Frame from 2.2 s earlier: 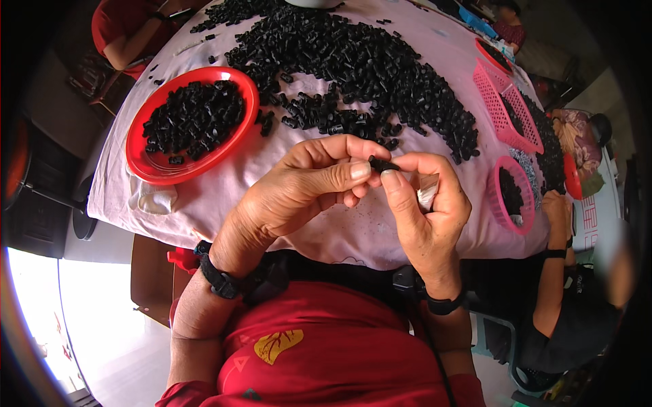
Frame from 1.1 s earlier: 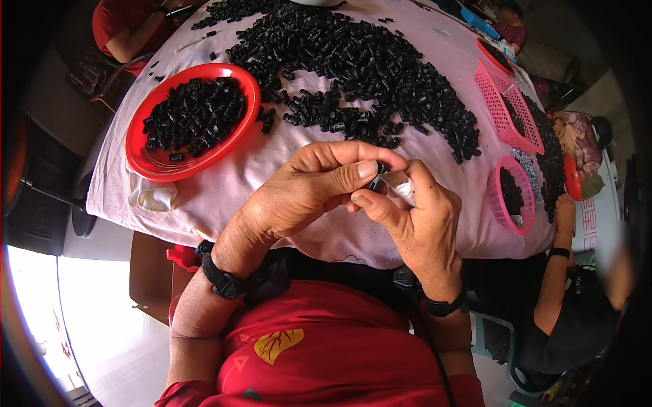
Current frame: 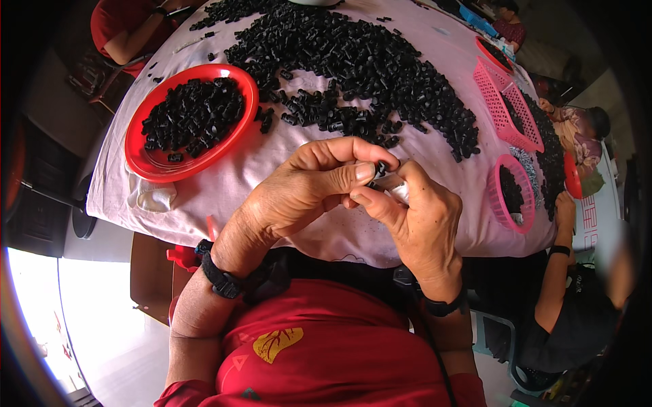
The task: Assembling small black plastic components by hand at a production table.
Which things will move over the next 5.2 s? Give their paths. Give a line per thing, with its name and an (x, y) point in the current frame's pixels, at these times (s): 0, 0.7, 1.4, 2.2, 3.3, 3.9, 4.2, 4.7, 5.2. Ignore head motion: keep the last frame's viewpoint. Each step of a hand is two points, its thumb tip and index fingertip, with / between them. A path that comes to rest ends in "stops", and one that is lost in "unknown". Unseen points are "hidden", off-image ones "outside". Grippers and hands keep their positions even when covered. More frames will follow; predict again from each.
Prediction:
small black plastic component: (378, 176) (378, 177) (377, 177) (376, 183) (376, 171) (376, 176) (377, 177) (351, 135) hidden
small knife with white tape-wrapped handle: (399, 190) (404, 188) (400, 190) (420, 195) (400, 228) (403, 186) (403, 187) (407, 186) (406, 164)
left hand: (370, 168)/(389, 163) (370, 169)/(389, 164) (367, 172)/(385, 167) (367, 167)/(385, 162) (363, 156)/(386, 153) (368, 161)/(391, 160) (369, 162)/(393, 163) (339, 122)/(359, 121) (293, 68)/(272, 37)
right hand: (348, 200)/(394, 186) (351, 199)/(399, 185) (350, 200)/(396, 188) (384, 181)/(384, 165) (365, 197)/(383, 182) (354, 196)/(394, 182) (355, 197)/(393, 181) (365, 184)/(391, 181) (388, 158)/(406, 162)

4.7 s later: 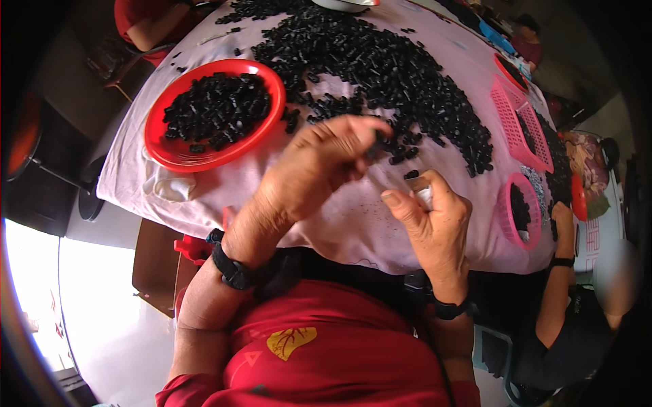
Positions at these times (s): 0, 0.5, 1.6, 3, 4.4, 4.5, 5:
small knife with white tape-wrapped handle: (425, 196) (423, 175) hidden (423, 135) stops
left hand: (367, 130)/(384, 131) (326, 73)/(307, 41) outside outside/(487, 402) (416, 391)/(467, 350) (411, 384)/(460, 354) (452, 372)/(500, 316)
right hand: (387, 191)/(410, 191) (406, 168)/(423, 173) (439, 126)/(442, 124) (420, 126)/(418, 119) (413, 121)/(420, 119) stops

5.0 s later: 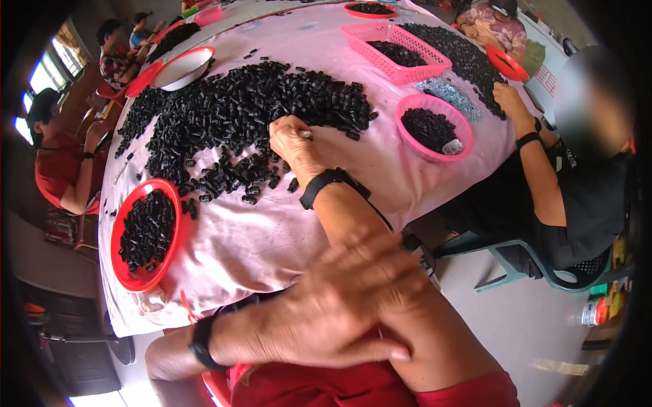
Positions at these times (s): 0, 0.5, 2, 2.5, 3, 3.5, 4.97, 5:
small knife with white tape-wrapped handle: (305, 133) (303, 135) hidden (227, 223) (231, 271) (253, 270) (262, 233) (263, 233)
left hand: (404, 344)/(425, 265) (372, 374)/(410, 331) (395, 269)/(377, 219) (210, 170)/(240, 180) (224, 218)/(229, 224) (239, 238)/(243, 228) (257, 231)/(239, 234) (257, 229)/(237, 234)
right hand: (291, 132)/(295, 124) (294, 124)/(294, 126) (298, 124)/(300, 116) (214, 246)/(227, 248) (220, 289)/(225, 286) (244, 298)/(252, 297) (241, 255)/(239, 258) (241, 254)/(238, 256)

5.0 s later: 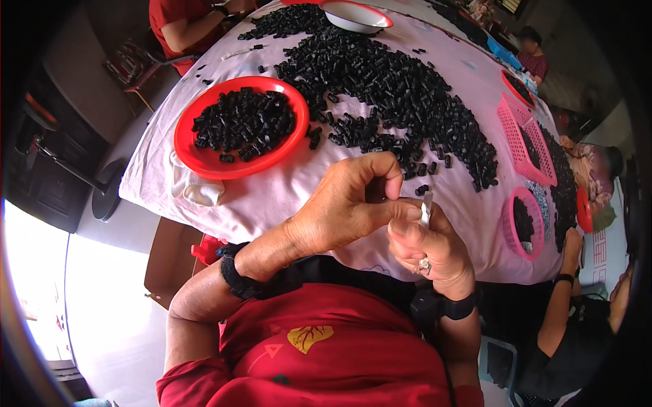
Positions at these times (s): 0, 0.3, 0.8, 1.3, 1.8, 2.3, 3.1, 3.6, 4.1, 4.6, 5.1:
left hand: (411, 211)/(388, 201) (408, 212)/(386, 200) (396, 204)/(390, 190) (396, 204)/(400, 190) (394, 206)/(399, 192) (390, 205)/(393, 189) (396, 206)/(393, 188) (399, 198)/(397, 183) (403, 198)/(397, 184) (398, 203)/(392, 191) (397, 206)/(391, 193)
right hand: (398, 224)/(369, 219) (397, 221)/(370, 218) (399, 215)/(377, 223) (397, 216)/(372, 219) (392, 214)/(375, 222) (393, 207)/(373, 213) stops

